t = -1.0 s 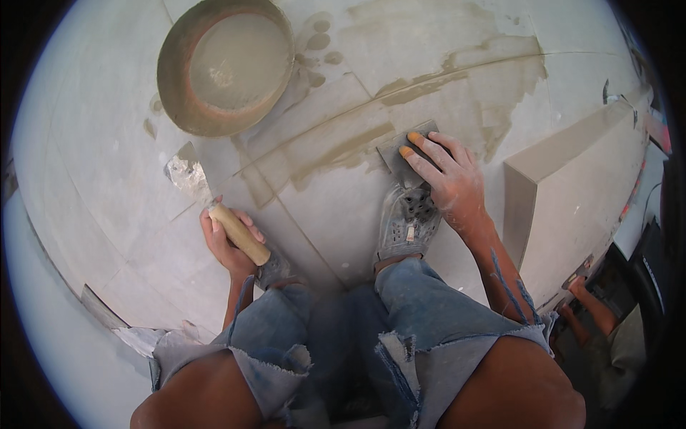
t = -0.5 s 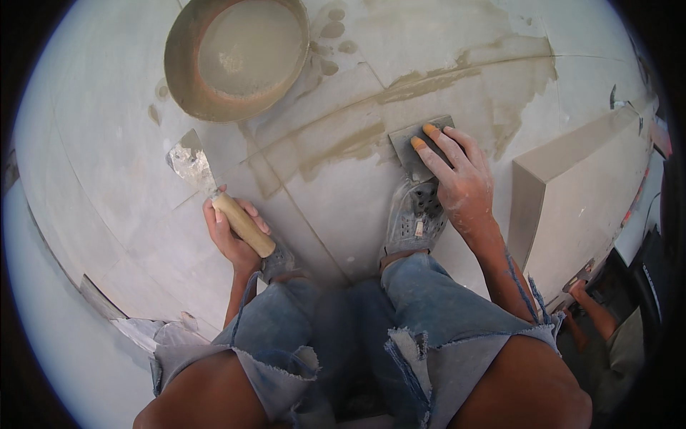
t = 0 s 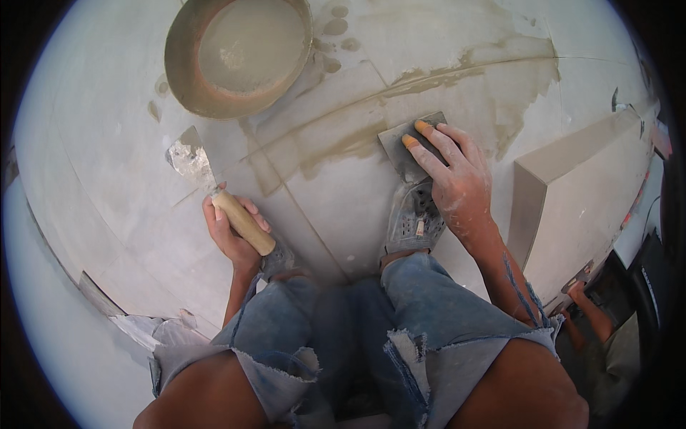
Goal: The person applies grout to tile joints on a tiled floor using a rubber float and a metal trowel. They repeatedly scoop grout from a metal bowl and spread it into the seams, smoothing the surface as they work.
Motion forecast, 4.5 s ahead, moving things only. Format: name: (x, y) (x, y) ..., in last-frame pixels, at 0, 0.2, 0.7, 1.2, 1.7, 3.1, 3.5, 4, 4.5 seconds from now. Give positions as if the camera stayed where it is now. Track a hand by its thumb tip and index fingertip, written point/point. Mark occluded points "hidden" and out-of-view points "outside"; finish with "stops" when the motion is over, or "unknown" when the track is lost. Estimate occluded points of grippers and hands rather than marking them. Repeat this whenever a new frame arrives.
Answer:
dark rubber grout float: (415, 145) (392, 155) (382, 175) (358, 183) (337, 190) (431, 120) (437, 122) (468, 104) (474, 104)
right hand: (437, 167)/(411, 142) (406, 172)/(388, 149) (399, 191)/(377, 170) (371, 198)/(350, 177) (348, 207)/(327, 184) (450, 135)/(427, 107) (465, 141)/(436, 110) (487, 130)/(464, 96) (493, 128)/(471, 96)

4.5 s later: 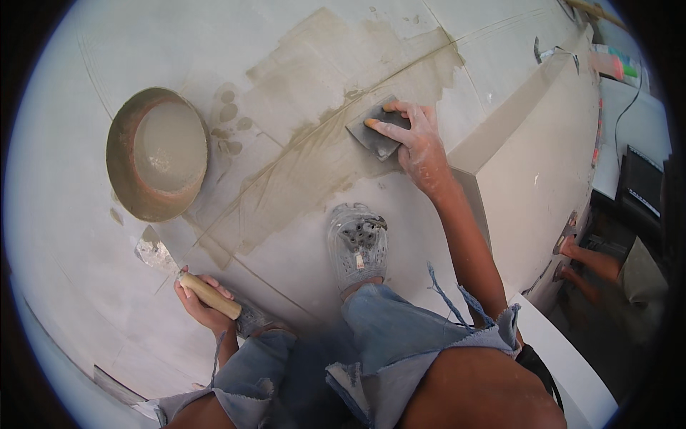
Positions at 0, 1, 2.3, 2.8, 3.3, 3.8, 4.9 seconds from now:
metal trowel with wooden handle: (181, 276) (183, 278) (187, 276) (189, 275) (187, 276) (192, 275) (130, 207)
dark rubber grout float: (378, 128) (386, 122) (330, 116) (361, 118) (398, 99) (394, 120) (281, 178)
left hand: (181, 288)/(183, 266) (181, 290)/(183, 270) (186, 287)/(188, 267) (187, 286)/(189, 265) (185, 286)/(188, 266) (192, 286)/(193, 267) (146, 186)/(142, 199)
right hand: (406, 141)/(371, 123) (411, 135)/(381, 112) (365, 120)/(344, 101) (378, 120)/(357, 113) (409, 103)/(388, 97) (418, 133)/(395, 109) (285, 194)/(297, 184)

